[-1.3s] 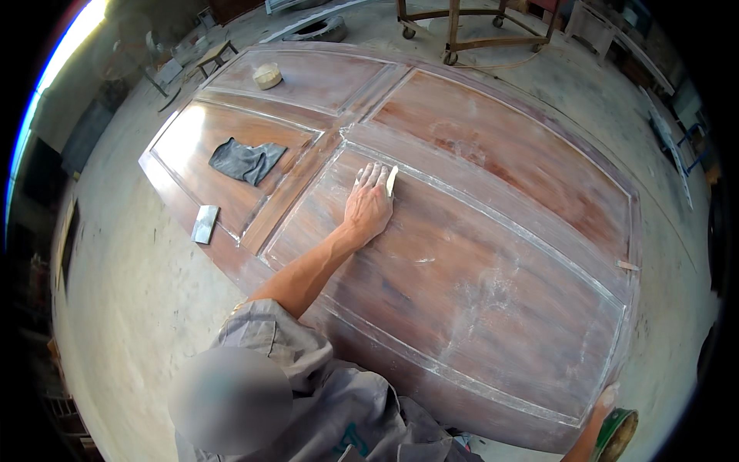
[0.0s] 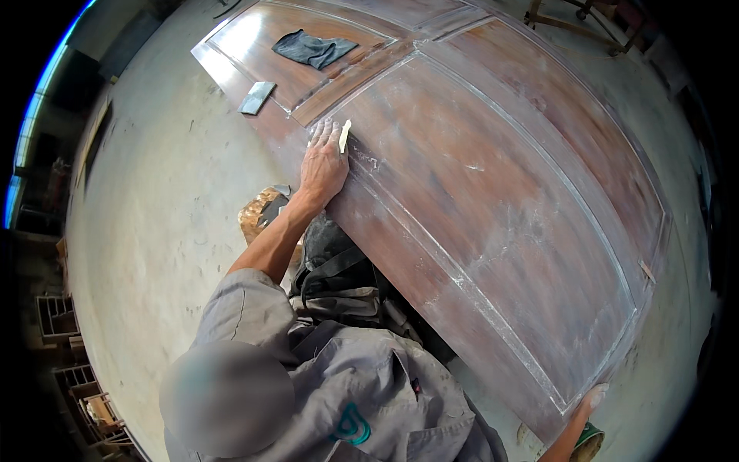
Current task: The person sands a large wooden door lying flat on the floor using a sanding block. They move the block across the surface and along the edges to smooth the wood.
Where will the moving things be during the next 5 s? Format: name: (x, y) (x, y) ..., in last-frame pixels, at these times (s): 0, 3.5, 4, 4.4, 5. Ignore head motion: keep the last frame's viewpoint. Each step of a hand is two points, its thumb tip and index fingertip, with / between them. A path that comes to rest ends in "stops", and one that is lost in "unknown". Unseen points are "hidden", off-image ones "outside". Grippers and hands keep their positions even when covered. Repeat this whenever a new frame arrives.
folded sandpaper sheet: (343, 137) (431, 131) (394, 88) (403, 81) (498, 166)
left hand: (343, 149)/(337, 121) (424, 135)/(424, 112) (404, 105)/(401, 84) (409, 96)/(402, 77) (487, 174)/(494, 148)

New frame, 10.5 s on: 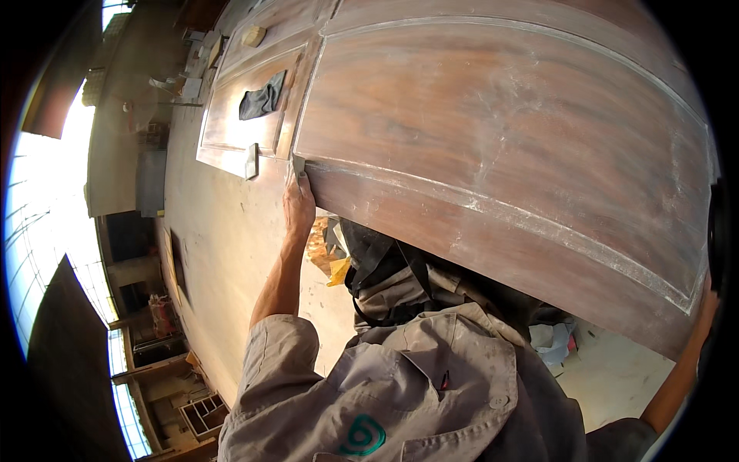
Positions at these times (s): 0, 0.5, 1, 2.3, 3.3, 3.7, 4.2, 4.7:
folded sandpaper sheet: (298, 167) (305, 191) (313, 210) (444, 266) (372, 225) (414, 267) (513, 305) (519, 192)
left hand: (316, 180)/(321, 177) (304, 196)/(301, 184) (322, 215)/(316, 191) (415, 258)/(432, 223) (389, 235)/(399, 201) (418, 271)/(438, 237) (492, 299)/(521, 275) (503, 189)/(477, 189)

